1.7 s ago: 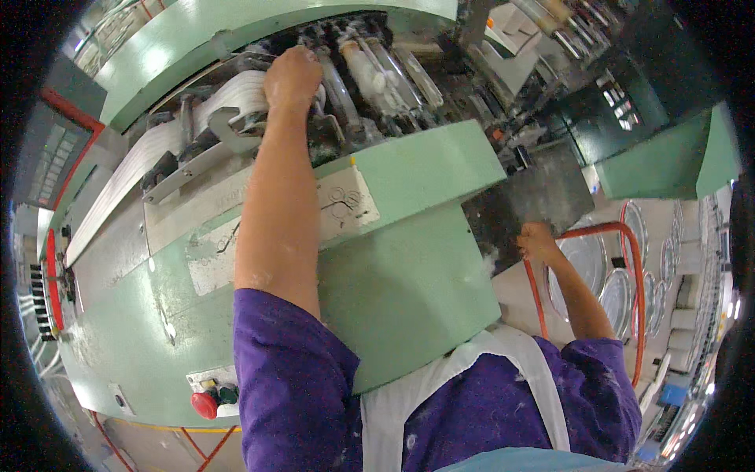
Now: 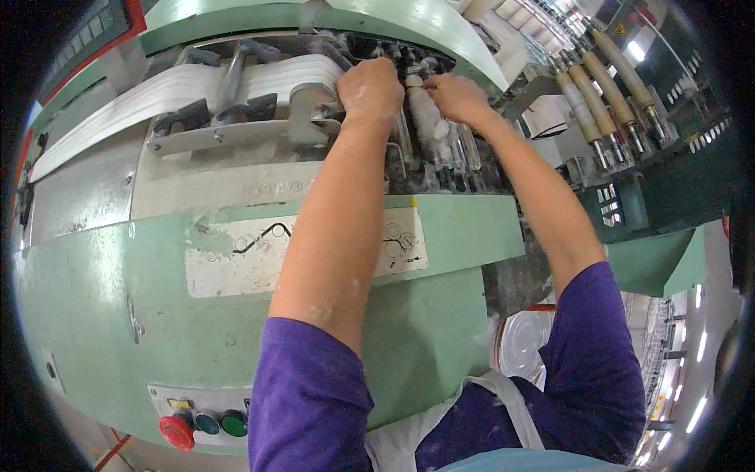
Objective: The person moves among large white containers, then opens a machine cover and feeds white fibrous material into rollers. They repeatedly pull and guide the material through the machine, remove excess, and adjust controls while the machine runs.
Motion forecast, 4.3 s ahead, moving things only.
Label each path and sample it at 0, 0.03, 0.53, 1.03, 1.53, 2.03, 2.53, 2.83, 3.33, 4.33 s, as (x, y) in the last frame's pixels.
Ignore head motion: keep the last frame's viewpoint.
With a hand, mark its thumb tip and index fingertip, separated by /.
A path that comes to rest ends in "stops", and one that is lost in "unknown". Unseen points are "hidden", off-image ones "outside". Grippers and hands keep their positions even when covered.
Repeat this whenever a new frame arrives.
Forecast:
clump of white cotton fibre: (425, 116) (425, 116) (425, 116) (425, 116) (424, 116) (417, 108) (426, 127) (440, 132) (423, 130) (434, 142)
small thin metal hook tool: hidden hidden hidden hidden hidden hidden hidden (475, 132) (473, 141) (467, 160)
left hand: (386, 85)/(383, 83) (386, 85)/(383, 83) (387, 84)/(383, 79) (389, 85)/(384, 78) (384, 85)/(382, 79) (386, 84)/(382, 79) (397, 79)/(396, 72) (402, 115)/(408, 110) (396, 102)/(395, 97) (413, 118)/(409, 109)
right hand: (437, 92)/(432, 90) (435, 90)/(431, 87) (432, 92)/(430, 88) (438, 110)/(436, 106) (456, 125)/(453, 115) (434, 112)/(426, 103) (464, 168)/(458, 161) (482, 137)/(475, 128) (435, 111)/(427, 105) (477, 171)/(467, 164)

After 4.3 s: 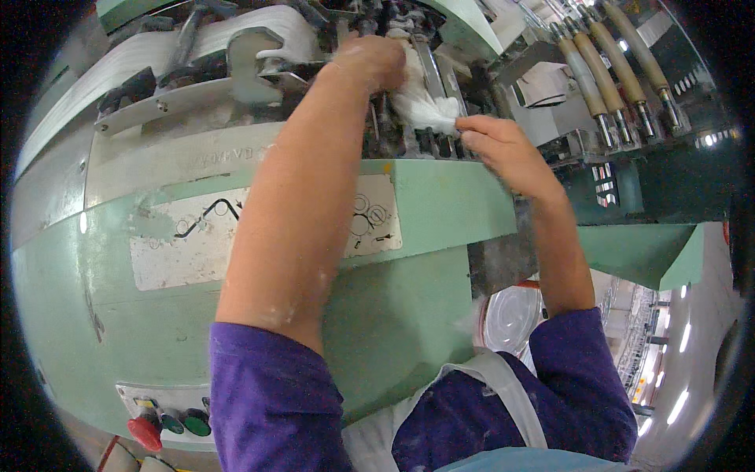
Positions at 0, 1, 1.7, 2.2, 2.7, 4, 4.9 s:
small thin metal hook tool: (455, 123) hidden hidden hidden hidden hidden (440, 99)
left hand: (395, 75)/(391, 65) (388, 72)/(382, 65) (381, 76)/(379, 76) (377, 67)/(383, 60) (382, 71)/(392, 59) (391, 70)/(389, 60) (384, 57)/(386, 53)
right hand: (466, 135)/(455, 127) (427, 85)/(418, 80) (434, 54)/(425, 46) (419, 62)/(413, 56) (425, 77)/(417, 74) (428, 66)/(422, 59) (464, 104)/(453, 99)

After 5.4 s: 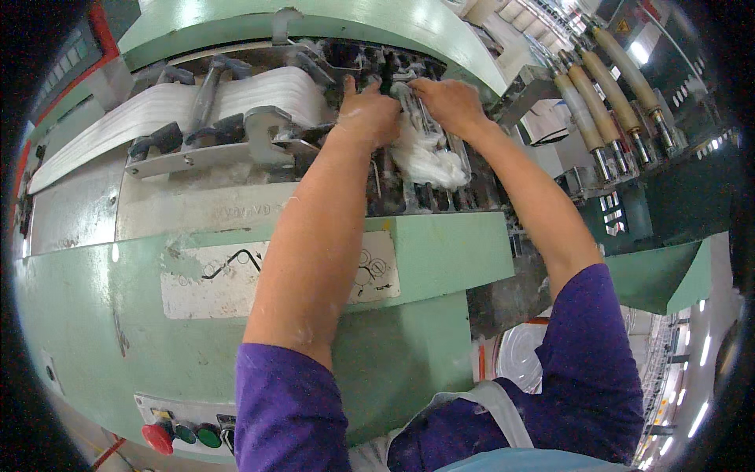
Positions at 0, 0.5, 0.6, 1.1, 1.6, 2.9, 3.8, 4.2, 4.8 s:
clump of white cotton fibre: (422, 156) (427, 158) (428, 158) (422, 154) (424, 154) (423, 158) (428, 160) (434, 166) (421, 157)
small thin metal hook tool: hidden hidden hidden hidden hidden hidden (483, 154) (492, 172) (520, 169)
left hand: (385, 122)/(388, 117) (387, 120)/(389, 117) (387, 119)/(390, 116) (389, 107)/(377, 101) (387, 109)/(377, 104) (392, 132)/(399, 123) (392, 132)/(396, 122) (411, 167)/(415, 147) (399, 135)/(394, 123)
right hand: (419, 92)/(414, 86) (412, 82)/(406, 80) (415, 86)/(411, 85) (442, 108)/(435, 101) (406, 90)/(409, 91) (436, 132)/(428, 132) (510, 161)/(493, 157) (511, 177)/(493, 171) (438, 139)/(433, 133)

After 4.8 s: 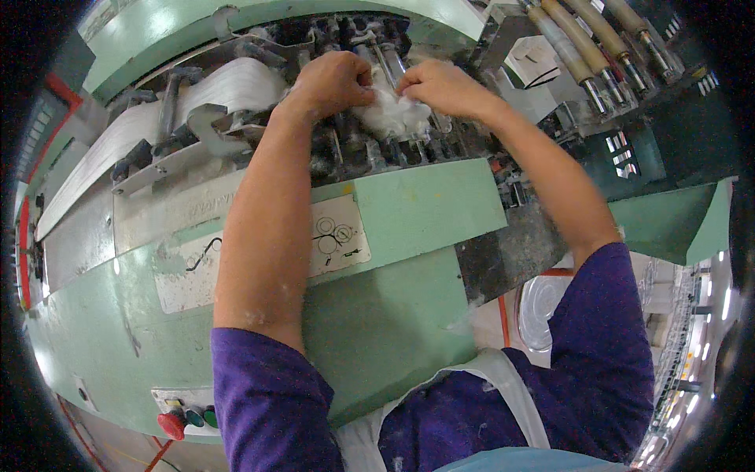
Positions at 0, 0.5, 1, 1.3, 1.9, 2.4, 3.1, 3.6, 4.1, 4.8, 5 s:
clump of white cotton fibre: (394, 114) (398, 110) (399, 108) (389, 111) (409, 113) (394, 110) (410, 111) (396, 116) (391, 111) (401, 105) (385, 97)
small thin metal hook tool: (497, 110) (523, 103) (409, 88) (443, 97) (514, 124) (490, 93) (449, 49) (424, 89) (407, 103) (466, 117) (445, 117)
left hand: (366, 97)/(360, 86) (365, 94)/(364, 79) (372, 114)/(367, 93) (362, 92)/(365, 81) (381, 123)/(384, 82) (366, 108)/(366, 77) (379, 122)/(382, 90) (360, 115)/(370, 99) (348, 97)/(358, 82) (376, 112)/(366, 96) (371, 101)/(361, 98)
right hand: (406, 93)/(403, 89) (539, 112)/(530, 114) (423, 93)/(422, 90) (413, 112)/(412, 110) (527, 126)/(525, 123) (406, 100)/(404, 95) (467, 41)/(453, 48) (439, 90)/(431, 90) (419, 106)/(411, 110) (486, 133)/(467, 125) (464, 131)/(447, 121)

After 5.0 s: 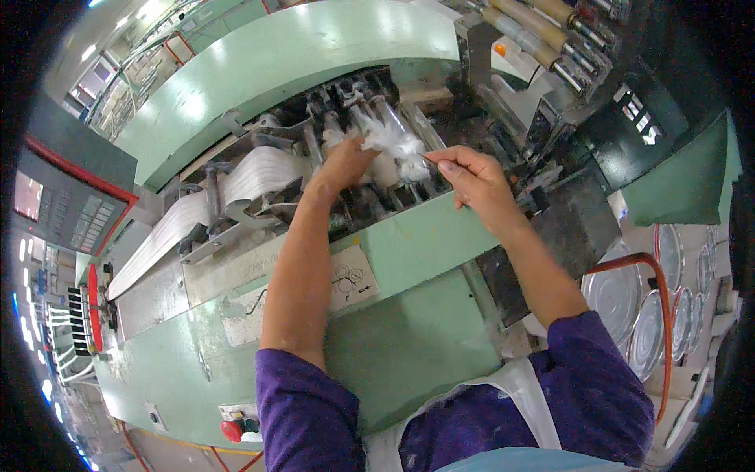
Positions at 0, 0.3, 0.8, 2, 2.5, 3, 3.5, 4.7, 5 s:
clump of white cotton fibre: (389, 144) (375, 147) (397, 152) (374, 161) (356, 151) (375, 162) (358, 151) (378, 171) (374, 174)
small thin metal hook tool: (425, 157) (430, 153) (440, 143) (437, 145) (438, 144) (437, 146) (387, 154) (441, 142) (409, 119)
left hand: (377, 152)/(371, 150) (360, 131)/(354, 130) (379, 154)/(368, 136) (348, 140)/(345, 141) (322, 140)/(326, 122) (367, 152)/(358, 135) (343, 137)/(344, 119) (411, 144)/(414, 121) (398, 146)/(396, 143)
right hand: (443, 164)/(429, 159) (450, 163)/(434, 157) (458, 154)/(442, 144) (456, 155)/(438, 149) (456, 155)/(439, 147) (454, 156)/(437, 149) (400, 160)/(399, 151) (456, 141)/(451, 141) (428, 122)/(421, 119)

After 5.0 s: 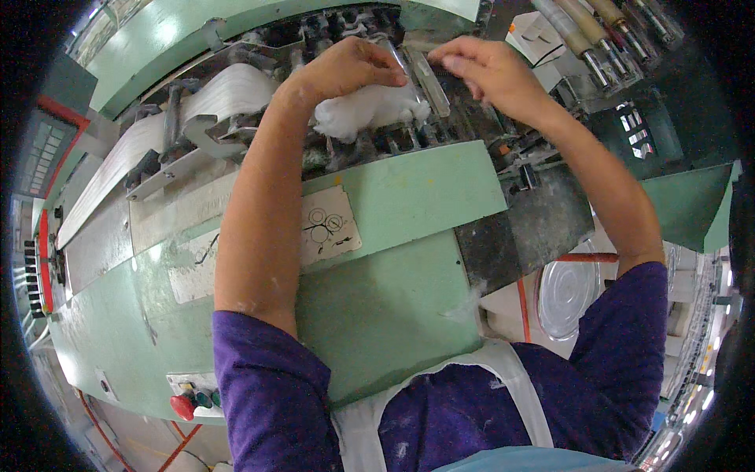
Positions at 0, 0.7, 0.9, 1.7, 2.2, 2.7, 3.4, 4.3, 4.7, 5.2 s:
clump of white cotton fibre: (366, 111) (350, 119) (367, 117) (378, 108) (384, 100) (384, 106) (410, 107) (408, 112) (416, 116) (419, 113)
small thin metal hook tool: (425, 58) (418, 90) (416, 99) (469, 64) (503, 44) (472, 65) (430, 96) (428, 106) (428, 110) (566, 107)
left hand: (401, 85)/(397, 83) (365, 105)/(359, 90) (371, 107)/(363, 91) (368, 112)/(369, 92) (368, 110)/(371, 86) (367, 112)/(372, 88) (375, 110)/(373, 92) (372, 112)/(369, 90) (380, 112)/(380, 90) (381, 110)/(389, 92)
right hand: (447, 65)/(436, 61) (400, 102)/(394, 101) (436, 93)/(429, 99) (415, 90)/(409, 91) (519, 45)/(514, 50) (408, 94)/(404, 95) (446, 85)/(450, 89) (416, 94)/(412, 94) (441, 102)/(438, 109) (584, 101)/(578, 104)

